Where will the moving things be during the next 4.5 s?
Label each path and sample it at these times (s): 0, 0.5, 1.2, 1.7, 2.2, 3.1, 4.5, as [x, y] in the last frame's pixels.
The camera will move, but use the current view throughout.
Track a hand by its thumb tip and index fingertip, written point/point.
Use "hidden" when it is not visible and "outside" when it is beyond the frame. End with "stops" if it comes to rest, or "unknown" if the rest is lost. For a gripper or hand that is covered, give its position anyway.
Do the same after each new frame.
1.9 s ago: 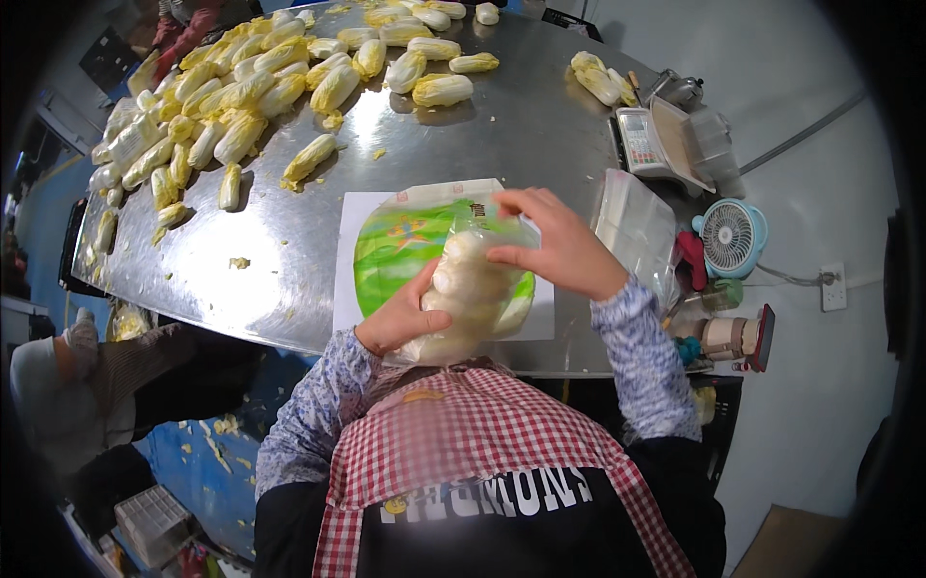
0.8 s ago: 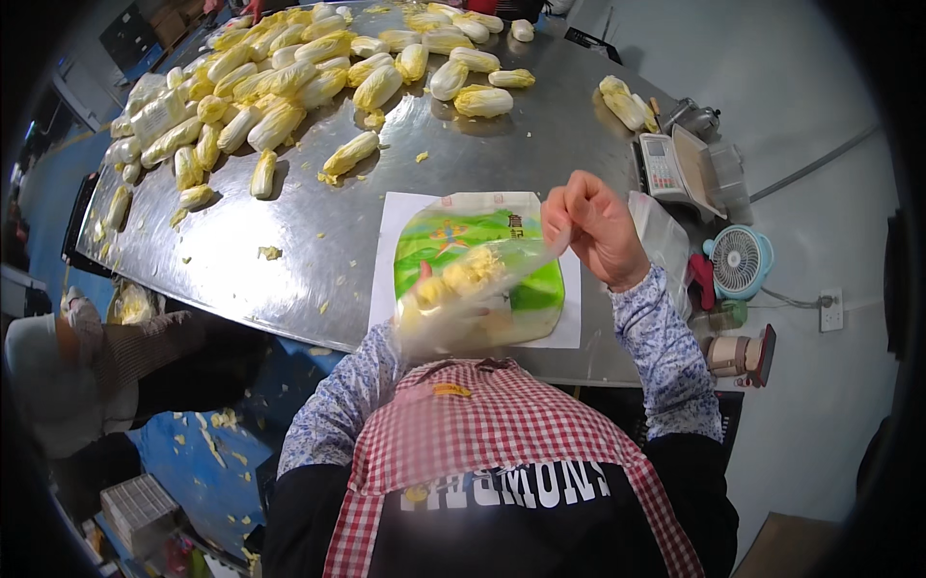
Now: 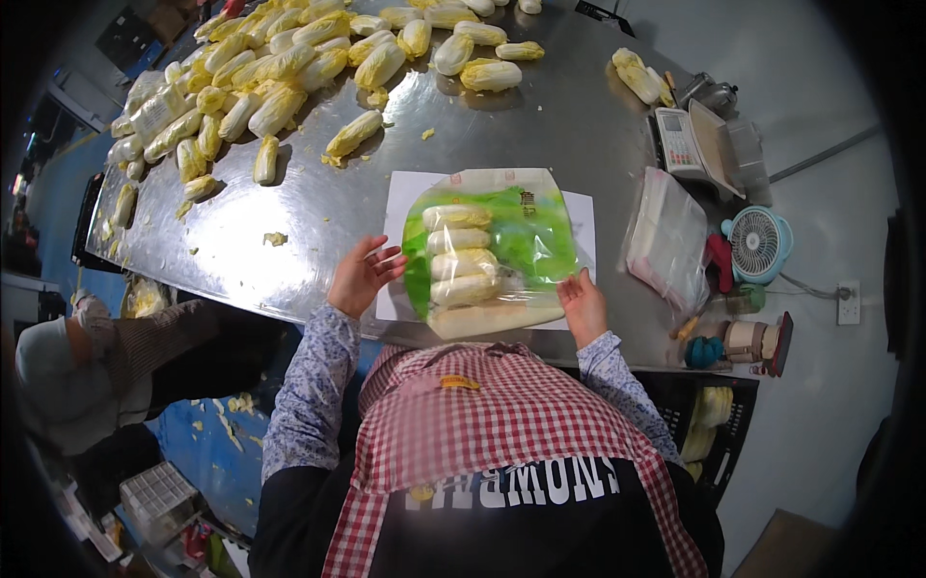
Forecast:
pale baby cabbage: [467, 290] [464, 289] [462, 293] [455, 293] [453, 295] [473, 286] [543, 303]
left hand: [368, 238]/[387, 244] [444, 302]/[424, 282] [433, 308]/[421, 304] [408, 305]/[406, 297] [411, 304]/[408, 298] [413, 303]/[414, 296] [506, 314]/[511, 285]
right hand: [586, 267]/[579, 276] [544, 283]/[534, 283] [540, 272]/[534, 272] [554, 258]/[536, 254] [488, 305]/[484, 289] [502, 293]/[502, 286] [544, 327]/[551, 285]

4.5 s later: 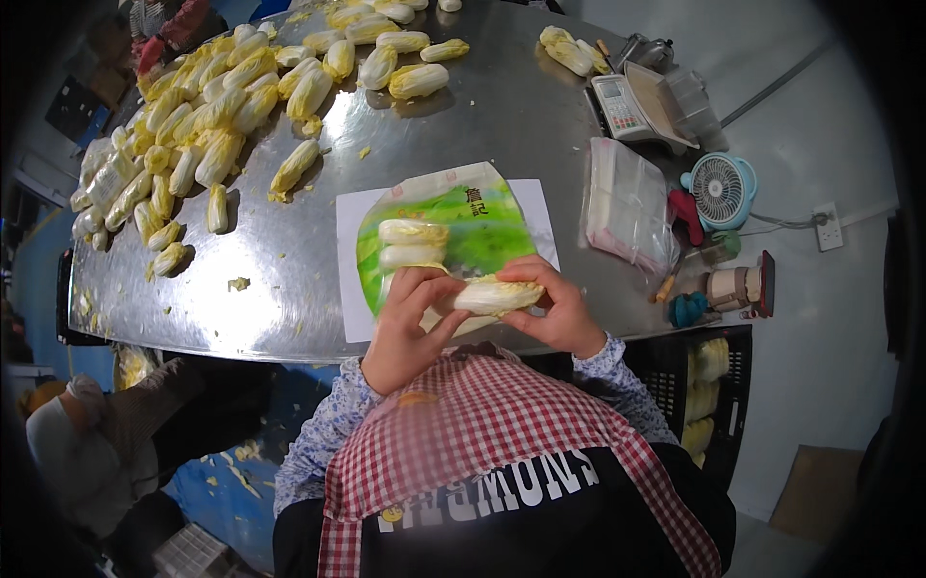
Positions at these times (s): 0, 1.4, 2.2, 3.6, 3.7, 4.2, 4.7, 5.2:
pale baby cabbage: [498, 296] [472, 324] [479, 304] [491, 302] [494, 306] [608, 282] [543, 267] [535, 276]
loose cabbage leaf: hidden hidden [304, 269] [226, 284] stops
left hand: [462, 315]/[460, 285] [452, 323]/[449, 318] [290, 282]/[303, 272] [470, 319]/[464, 287] [472, 325]/[465, 298] [466, 328]/[471, 313] [532, 277]/[509, 263] [526, 274]/[504, 266]
right hand: [504, 320]/[502, 277] [483, 342]/[474, 300] [502, 312]/[497, 282] [530, 326]/[520, 272] [524, 331]/[516, 276] [611, 292]/[612, 279] [555, 262]/[546, 263] [552, 265]/[535, 270]

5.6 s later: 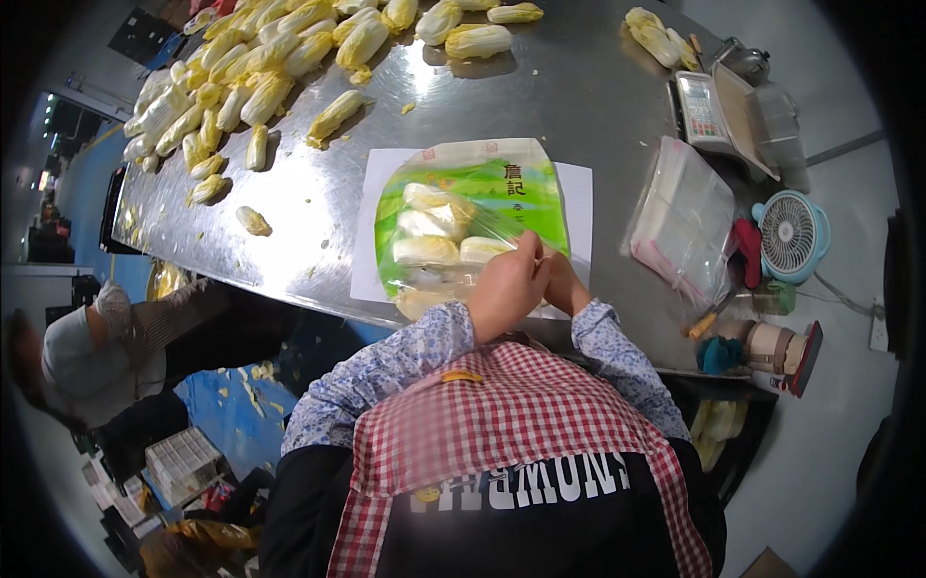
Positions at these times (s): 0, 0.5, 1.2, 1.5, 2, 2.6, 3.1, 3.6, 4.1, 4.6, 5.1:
clear plastic bag of baby cabbages: [438, 238] [438, 242] [448, 246] [449, 239] [432, 240] [429, 232] [445, 248] [431, 225] [456, 174] [436, 231] [436, 232]
pale baby cabbage: [489, 251] [455, 247] [451, 251] [442, 251] [424, 245] [415, 235] hidden hidden hidden [418, 227] [418, 218]
left hand: [548, 264]/[535, 256] [551, 259]/[540, 249] [395, 219]/[391, 197] [413, 245]/[401, 213] [485, 297]/[493, 254] [488, 244]/[499, 210] [506, 227]/[505, 222] [461, 146]/[460, 165] [385, 151]/[403, 156] [361, 292]/[379, 291] [452, 273]/[476, 247]
right hand: [519, 265]/[512, 246] [486, 270]/[477, 252] [464, 272]/[475, 242] [451, 270]/[458, 247] [449, 296]/[453, 274] [476, 304]/[479, 307] [537, 432]/[543, 432] [467, 280]/[490, 257] [550, 213]/[543, 196] [496, 327]/[506, 302] [486, 347]/[486, 351]

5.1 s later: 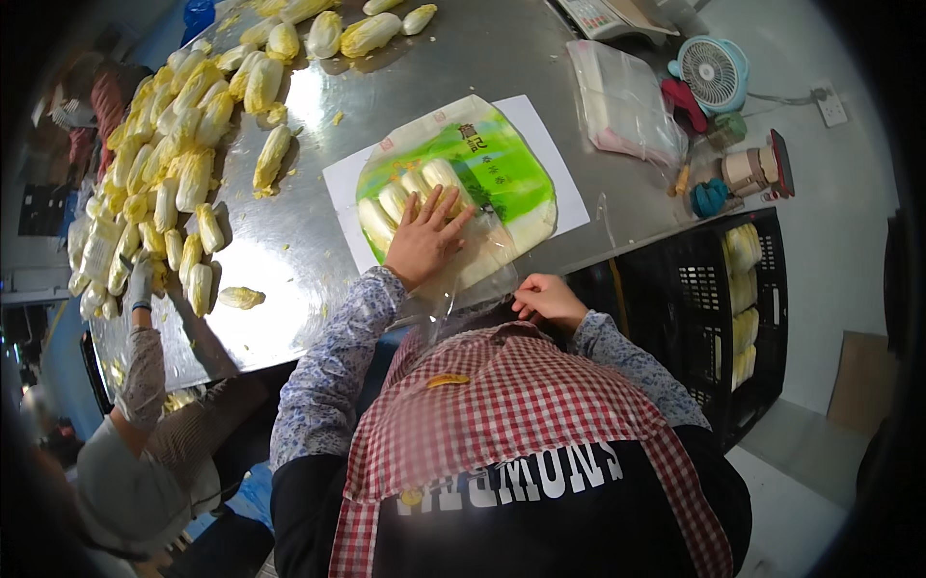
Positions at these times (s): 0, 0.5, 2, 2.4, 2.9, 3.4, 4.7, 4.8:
clear plastic bag of baby cabbages: [420, 214] [421, 211] [428, 218] [416, 207] [434, 227] [433, 236] [441, 229] [432, 234]
pale baby cabbage: [401, 207] [403, 206] [412, 218] [408, 212] [421, 233] [425, 241] hidden hidden
left hand: [457, 240]/[467, 204] [468, 248]/[478, 209] [415, 303]/[412, 272] [374, 260]/[387, 247] [374, 257]/[393, 264] [392, 275]/[404, 270] [418, 235]/[418, 219] [456, 228]/[453, 203]
right hand: [519, 292]/[520, 296] [517, 291]/[524, 293] [508, 229]/[495, 218] [478, 166]/[469, 169] [473, 179]/[478, 197] [468, 195]/[477, 206] [471, 201]/[478, 211] [472, 203]/[479, 211]

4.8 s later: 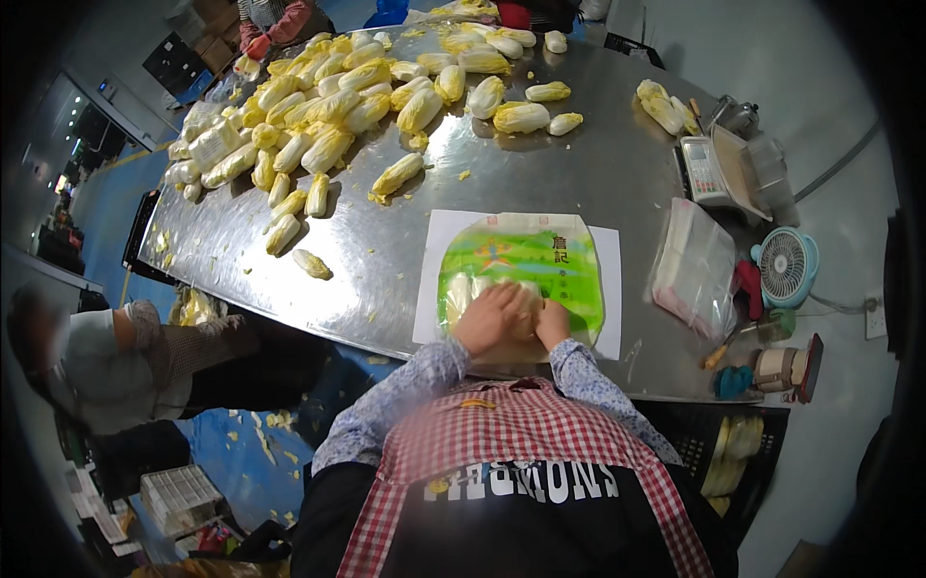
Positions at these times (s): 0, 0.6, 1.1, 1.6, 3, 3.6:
clear plastic bag of baby cabbages: [489, 306] [495, 315] [504, 315] [499, 305] [703, 389] [647, 551]
left hand: [510, 311]/[518, 291] [511, 308]/[499, 267] [507, 303]/[493, 271] [491, 281]/[491, 277] [670, 409]/[696, 375] [632, 335]/[634, 336]
right hand: [534, 299]/[536, 308] [510, 292]/[509, 277] [509, 289]/[510, 274] [526, 278]/[523, 280] [675, 417]/[697, 412] [663, 556]/[642, 572]

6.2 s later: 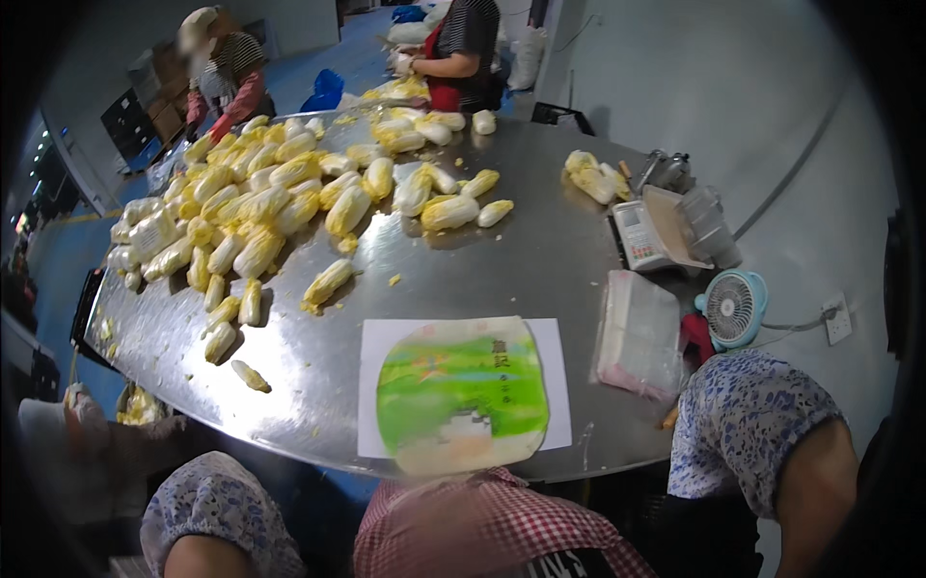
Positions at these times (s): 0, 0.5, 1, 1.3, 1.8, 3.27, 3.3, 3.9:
long baby cabbage with ragged yellow tip: [327, 283] [327, 283] [334, 299] [338, 288] [388, 226] [469, 375] [480, 380] [480, 394]
small yellow baby cabbage: [480, 184] [480, 184] [473, 190] [473, 202] [401, 197] [471, 340] [484, 344] [507, 361]
slim baby cabbage: [440, 178] [440, 178] [440, 178] [440, 178] [440, 178] [502, 425] [507, 427] [482, 423]

